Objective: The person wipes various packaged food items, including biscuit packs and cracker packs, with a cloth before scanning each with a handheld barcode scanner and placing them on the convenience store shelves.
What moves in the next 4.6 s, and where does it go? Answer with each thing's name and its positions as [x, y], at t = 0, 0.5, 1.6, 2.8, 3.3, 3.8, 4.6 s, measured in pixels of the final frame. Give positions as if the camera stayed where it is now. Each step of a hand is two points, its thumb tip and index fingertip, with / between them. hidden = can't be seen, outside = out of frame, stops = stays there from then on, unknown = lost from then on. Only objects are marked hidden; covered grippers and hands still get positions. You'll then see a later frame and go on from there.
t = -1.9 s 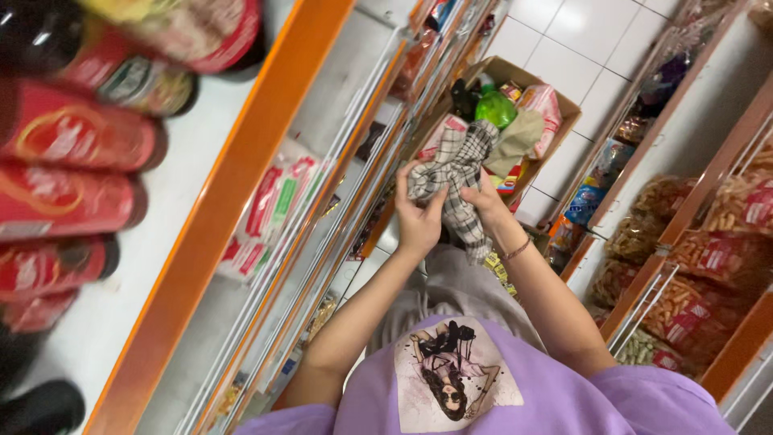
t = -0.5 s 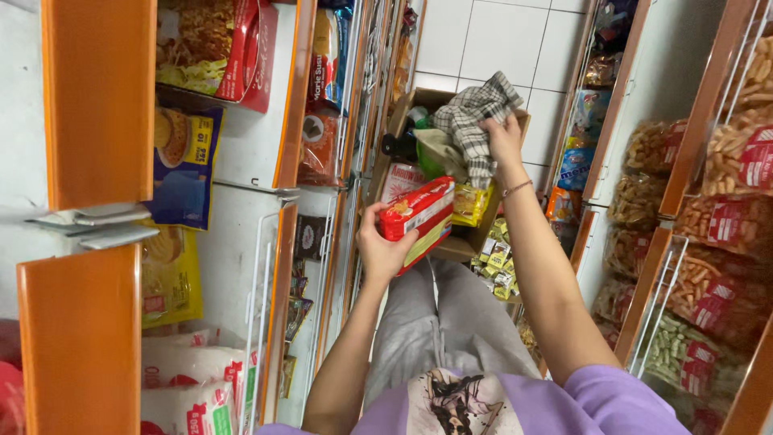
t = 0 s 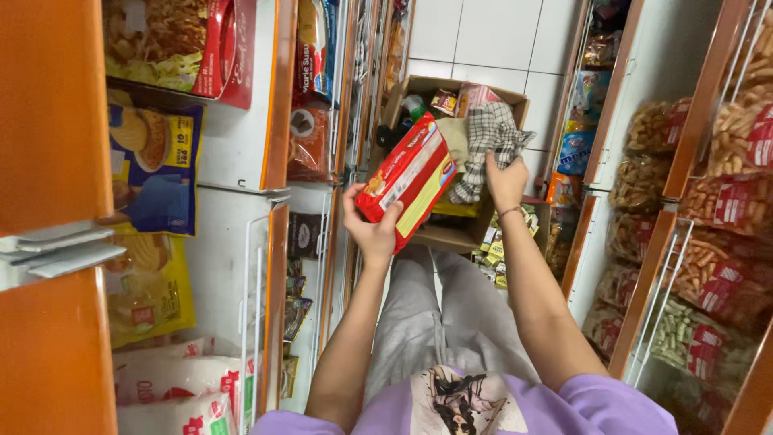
red Roma biscuit pack: [407, 181] [440, 175] [520, 194] [571, 281] [595, 235] [580, 279] [603, 268]
olive green cloth: [454, 139] [454, 139] [442, 148] [486, 211] [555, 302] [463, 225] [478, 310]
left hand: [397, 201]/[367, 186] [445, 222]/[407, 209] [439, 135]/[429, 131] [488, 245]/[481, 191] [556, 358]/[604, 343] [426, 236]/[449, 185] [474, 335]/[501, 315]
right hand: [486, 152]/[509, 158] [486, 180]/[453, 168] [579, 191]/[542, 151] [633, 272]/[582, 197] [642, 270]/[588, 206] [682, 261]/[625, 202] [648, 249]/[638, 204]

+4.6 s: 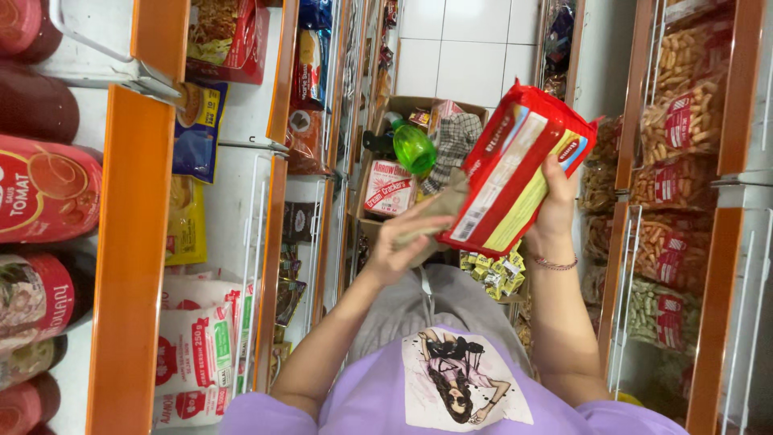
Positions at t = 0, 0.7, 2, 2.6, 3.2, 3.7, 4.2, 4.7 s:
checkered cloth: [454, 145] [454, 145] [454, 145] [454, 145] [454, 145] [470, 129] [506, 166] [509, 182]
red Roma biscuit pack: [519, 172] [473, 199] [483, 158] [541, 133] [518, 193] [527, 193] [536, 162] [515, 138]
olive green cloth: [432, 217] [460, 109] [450, 58] [424, 196] [383, 166] [384, 179] stops
left hand: [430, 238]/[450, 221] [473, 170]/[465, 113] [465, 136]/[452, 75] [416, 210]/[423, 194] [408, 182]/[387, 160] [459, 153]/[441, 133] [515, 249]/[543, 205] [525, 261]/[551, 224]
right hand: [552, 157]/[545, 133] [491, 211]/[471, 146] [497, 149]/[491, 127] [580, 123]/[555, 111] [547, 198]/[518, 184] [566, 199]/[504, 174] [559, 196]/[529, 168] [542, 169]/[508, 144]

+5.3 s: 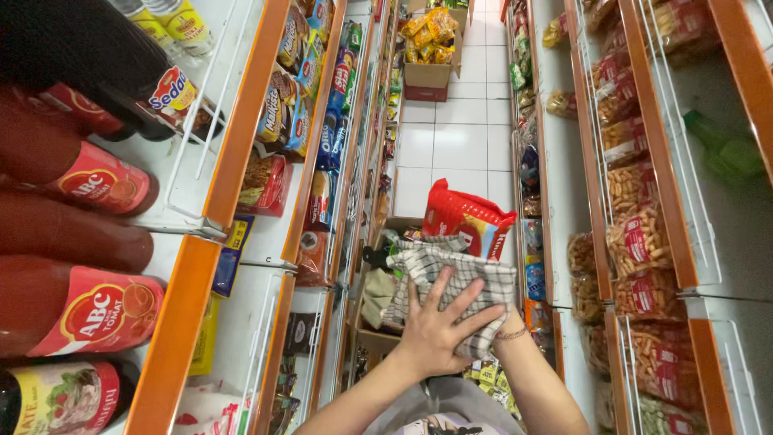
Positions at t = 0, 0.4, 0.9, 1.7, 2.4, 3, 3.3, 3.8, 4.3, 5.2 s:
checkered cloth: [457, 290] [432, 259] [404, 294] [417, 221] [458, 217] [426, 281] stops
red Roma biscuit pack: [466, 232] [452, 213] [462, 248] [448, 307] [482, 327] [485, 312] [457, 300] [462, 296] [461, 293] [466, 285]
left hand: [483, 347]/[498, 303] [479, 315]/[484, 266] [407, 304]/[413, 275] [450, 287]/[450, 237] [449, 242]/[460, 224] [387, 254]/[385, 248] [387, 259]/[386, 261] [385, 270]/[382, 267] [372, 282]/[365, 288] [389, 314]/[387, 264]
right hand: [490, 256]/[457, 248] [479, 259]/[445, 242] [510, 241]/[469, 215] [475, 290]/[446, 278] [513, 316]/[485, 298] [514, 294]/[492, 286] [484, 279]/[462, 275] [487, 274]/[465, 268] [488, 277]/[465, 271] [491, 261]/[468, 266]

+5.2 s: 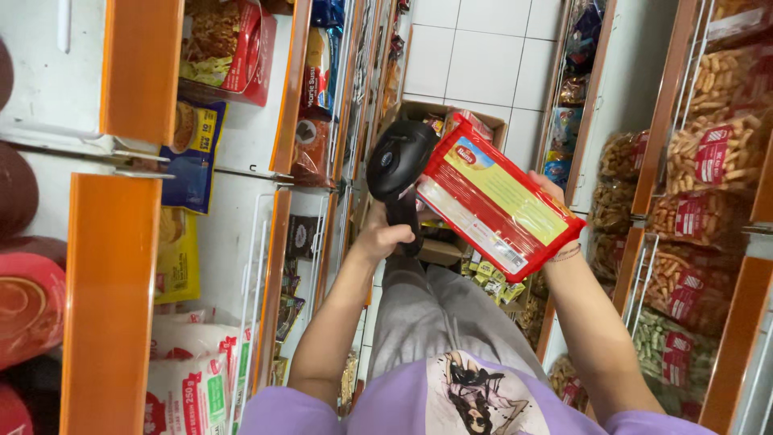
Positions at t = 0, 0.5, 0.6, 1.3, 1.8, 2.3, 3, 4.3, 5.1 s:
red Roma biscuit pack: [498, 199] [485, 173] [489, 171] [483, 148] [536, 153] [528, 176] [474, 196] outside hidden
black handheld barcode scanner: [400, 169] [376, 168] [380, 171] [484, 261] [429, 181] [431, 148] [429, 155] stops
left hand: [407, 235]/[408, 174] [427, 200]/[406, 168] [429, 201]/[412, 174] [486, 292]/[483, 260] [435, 210]/[415, 178] [438, 179]/[417, 149] [484, 243]/[445, 185] outside unknown
right hand: [535, 173]/[505, 176] [560, 188]/[520, 160] [539, 186]/[526, 161] [529, 174]/[521, 143] [564, 184]/[577, 160] [546, 201]/[561, 182] [517, 253]/[503, 193] unknown

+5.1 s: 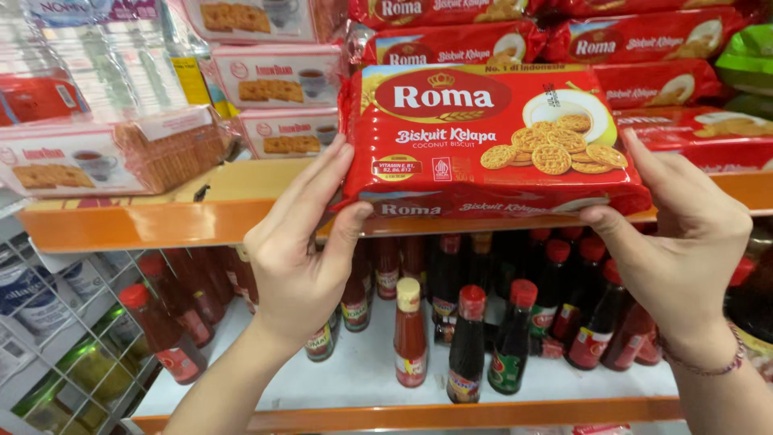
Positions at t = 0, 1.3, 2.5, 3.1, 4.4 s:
red Roma biscuit pack: [486, 143] [467, 162] hidden hidden hidden
left hand: [364, 203]/[344, 152] [381, 186]/[370, 157] outside outside outside
right hand: [580, 203]/[630, 128] [576, 192]/[588, 160] [723, 415]/[740, 398] outside outside

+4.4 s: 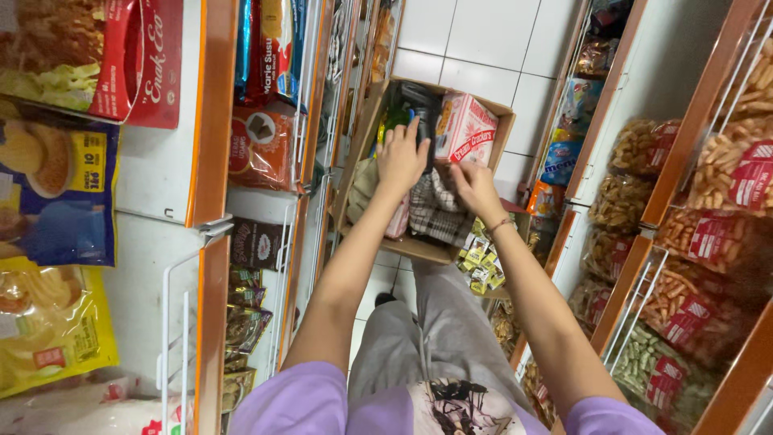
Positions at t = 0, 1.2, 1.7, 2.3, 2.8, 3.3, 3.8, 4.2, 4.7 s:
olive green cloth: [364, 190] [369, 178] [382, 177] [384, 177] [422, 309] [482, 339] [373, 222] [413, 180] [502, 338]
pink and white cracker pack: [465, 130] [463, 129] [492, 132] [452, 273] [519, 261] [525, 359] [507, 309] [459, 315] [541, 243]
left hand: [426, 144]/[414, 118] [371, 194]/[367, 181] [368, 175]/[373, 163] [424, 245]/[403, 200] [414, 378]/[434, 324] [490, 431]/[486, 349] [333, 291]/[377, 229] [401, 268]/[457, 236] outside/[514, 363]
right hand: [448, 171]/[453, 171] [452, 167]/[455, 148] [505, 176]/[521, 158] [518, 299]/[500, 209] [537, 299]/[534, 207] [468, 329]/[525, 293] [513, 359]/[532, 253] [504, 362]/[535, 238] [562, 297]/[513, 256]

